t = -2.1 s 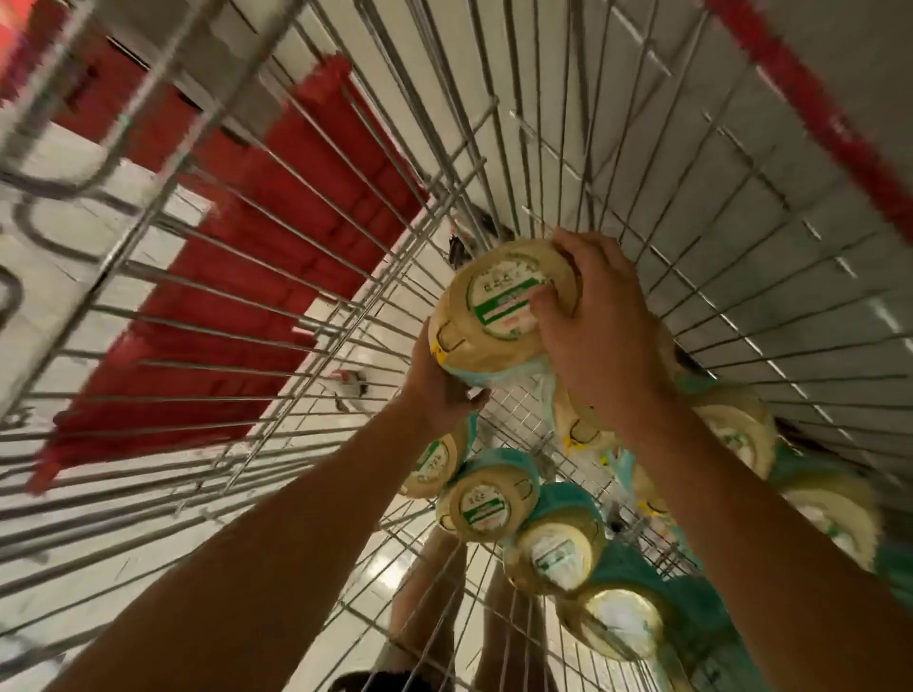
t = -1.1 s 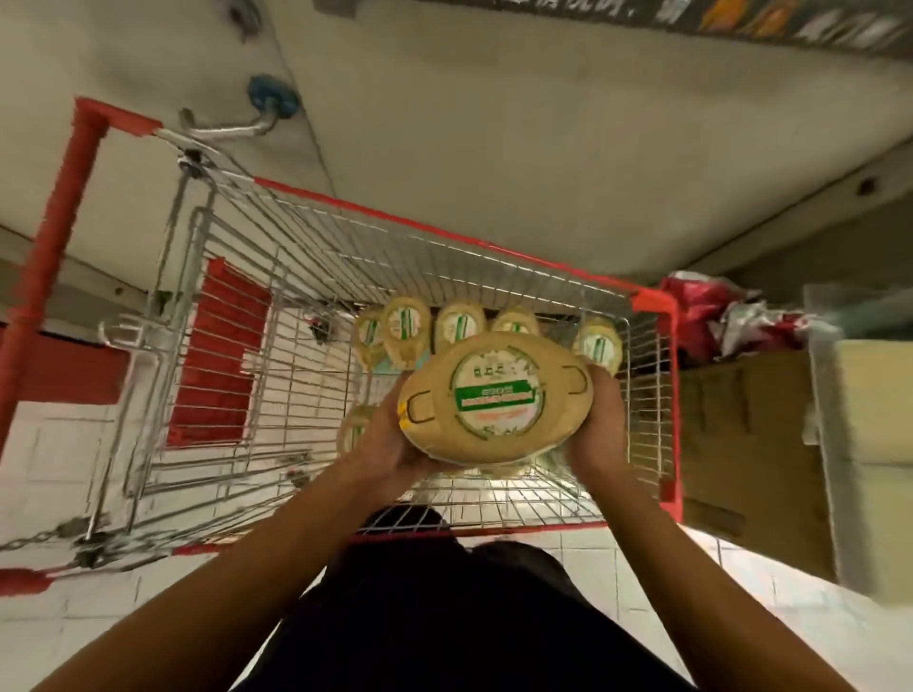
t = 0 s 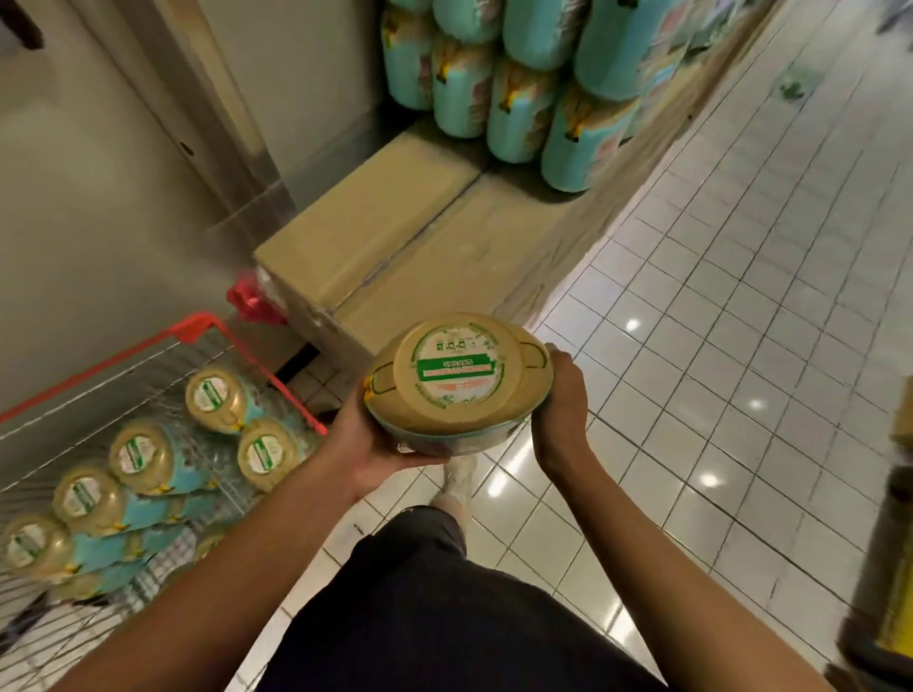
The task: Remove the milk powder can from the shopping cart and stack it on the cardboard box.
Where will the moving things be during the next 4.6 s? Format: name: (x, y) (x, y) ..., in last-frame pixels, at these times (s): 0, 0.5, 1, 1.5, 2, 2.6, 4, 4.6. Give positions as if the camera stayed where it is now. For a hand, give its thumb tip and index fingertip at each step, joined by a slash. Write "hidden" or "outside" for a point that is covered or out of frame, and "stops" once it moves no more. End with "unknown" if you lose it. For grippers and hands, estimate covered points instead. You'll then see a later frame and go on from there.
teal milk powder can with gold lid: (456, 382) (473, 207) (462, 151) (469, 103) (412, 68) (356, 47) (411, 84) hidden
left hand: (386, 366)/(428, 374) (402, 265)/(432, 267) (393, 234)/(415, 241) (408, 230)/(414, 226) (365, 190)/(373, 184) (321, 118)/(328, 130) (418, 449)/(429, 434) outside
right hand: (537, 354)/(510, 367) (519, 226)/(500, 240) (484, 177)/(480, 183) (504, 197)/(491, 176) (427, 178)/(428, 149) (364, 121)/(380, 97) (525, 329)/(507, 318) (397, 596)/(386, 604)

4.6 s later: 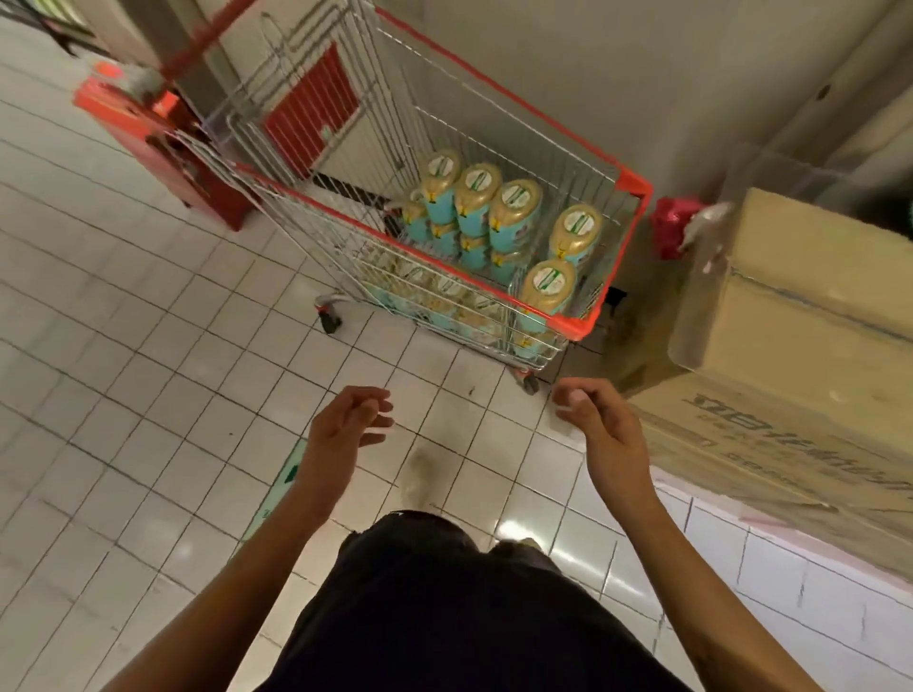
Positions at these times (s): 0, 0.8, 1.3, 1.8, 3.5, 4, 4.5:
teal milk powder can with gold lid: (441, 183) (441, 183) (441, 183) (441, 183) (424, 104) (503, 158) (625, 371)
left hand: (366, 406)/(386, 401) (335, 206)/(350, 211) (365, 141)/(373, 142) (412, 193)/(414, 193) (395, 106)/(415, 128) (482, 116)/(495, 134) (612, 304)/(626, 340)
right hand: (574, 393)/(556, 388) (469, 242)/(455, 239) (448, 133)/(442, 136) (445, 126)/(445, 131) (465, 68)/(448, 72) (570, 177)/(543, 166) (700, 425)/(672, 414)

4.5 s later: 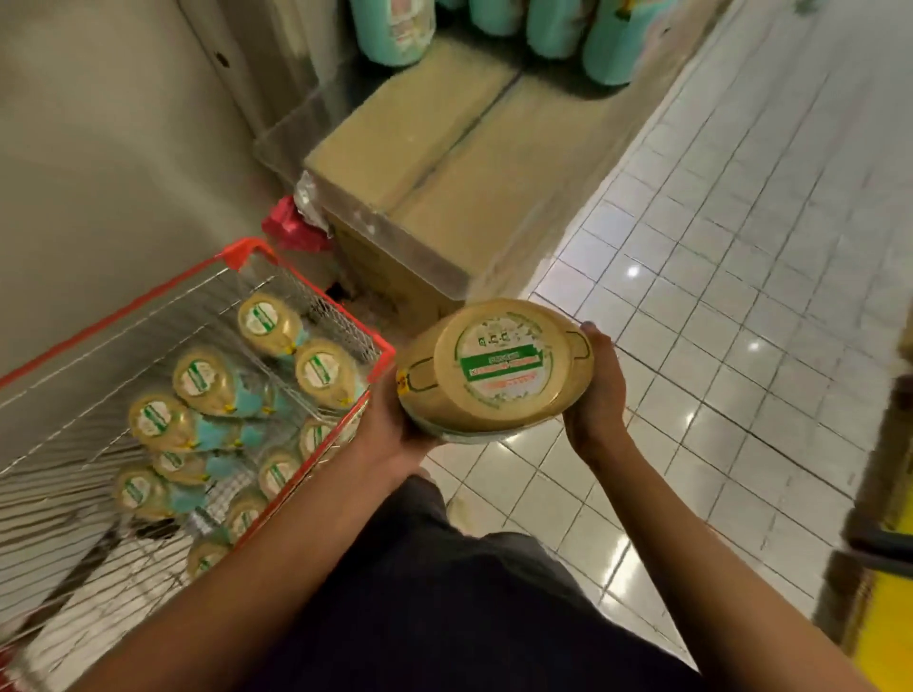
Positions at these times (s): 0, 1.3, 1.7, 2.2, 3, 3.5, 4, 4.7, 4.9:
teal milk powder can with gold lid: (494, 371) (520, 106) (514, 92) (507, 98) (441, 29) (438, 29) stops
left hand: (409, 352)/(452, 352) (459, 114)/(483, 121) (467, 111)/(487, 94) (525, 130)/(478, 124) (452, 72)/(412, 64) (422, 69)/(420, 70) (429, 73)/(426, 91) (526, 191)/(529, 184) (573, 245)/(568, 242)
right hand: (572, 332)/(555, 351) (558, 35)/(558, 50) (547, 30)/(540, 47) (560, 112)/(540, 65) (477, 40)/(474, 14) (471, 37)/(472, 18) (491, 59)/(491, 43) (617, 114)/(604, 113) (649, 152)/(641, 148)

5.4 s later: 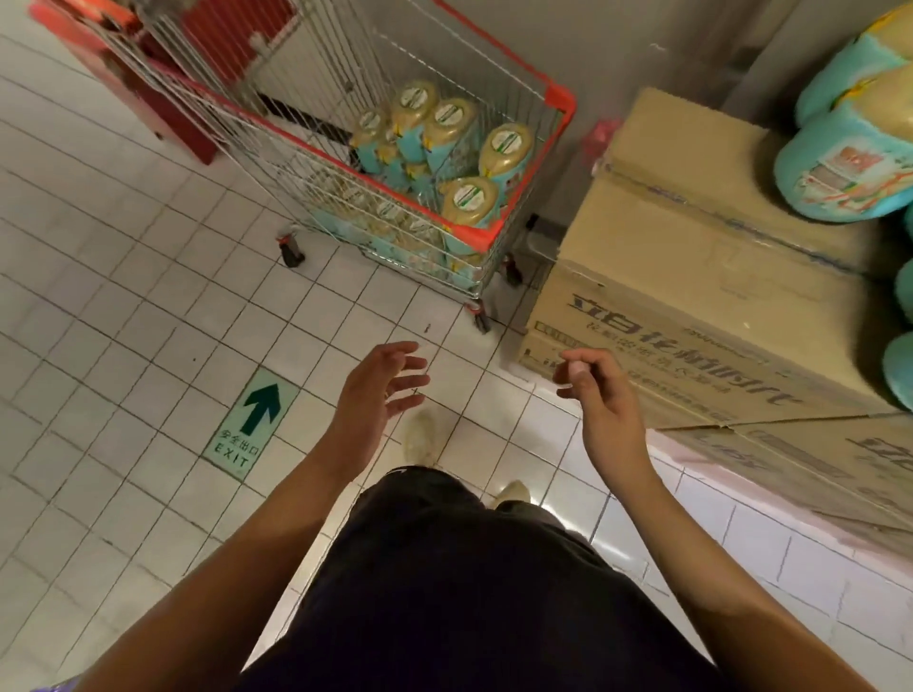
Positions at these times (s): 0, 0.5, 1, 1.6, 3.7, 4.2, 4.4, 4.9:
teal milk powder can with gold lid: (414, 117) (414, 117) (414, 117) (414, 117) (341, 2) outside (402, 20) (503, 117)
left hand: (398, 356)/(418, 348) (247, 272)/(274, 272) (286, 147)/(303, 142) (310, 36)/(326, 46) (334, 29)/(351, 21) (367, 2)/(384, 23) unknown
right hand: (575, 363)/(561, 358) (418, 261)/(406, 260) (438, 173)/(423, 185) (405, 25)/(399, 47) outside/(380, 6) (427, 44)/(431, 3) unknown

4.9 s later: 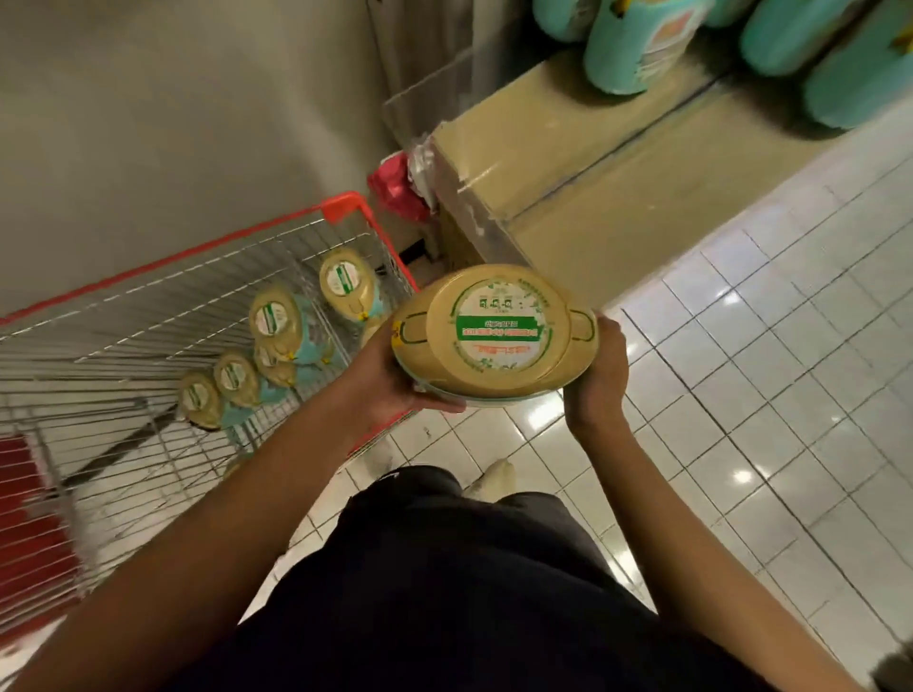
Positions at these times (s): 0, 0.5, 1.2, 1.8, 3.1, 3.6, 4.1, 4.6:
teal milk powder can with gold lid: (494, 334) (656, 255) (706, 113) (684, 71) (694, 82) stops
left hand: (415, 312)/(452, 329) (588, 227)/(617, 242) (646, 128)/(666, 120) (647, 96)/(643, 110) (526, 600)/(523, 569) (330, 546)/(331, 518) (234, 457)/(239, 443) (259, 378)/(273, 376)
right hand: (567, 324)/(544, 339) (742, 247)/(744, 259) (781, 80)/(768, 78) (759, 77)/(732, 75) (591, 386)/(594, 415) (413, 384)/(410, 406) (228, 339)/(222, 356) (246, 291)/(260, 294)

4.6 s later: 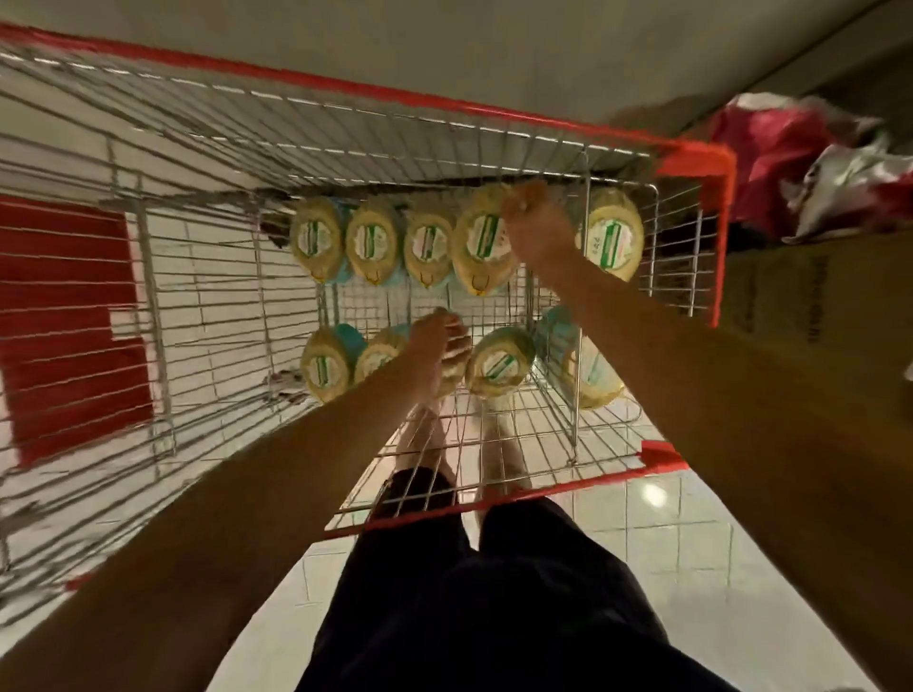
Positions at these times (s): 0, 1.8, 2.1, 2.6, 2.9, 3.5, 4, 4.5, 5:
teal milk powder can with gold lid: (485, 240) (686, 461) (826, 591) outside outside outside outside outside outside
left hand: (450, 317)/(468, 325) (659, 441)/(725, 500) (879, 605)/(869, 612) outside outside outside outside outside outside
right hand: (508, 204)/(513, 212) outside/(843, 554) outside outside outside outside outside outside outside

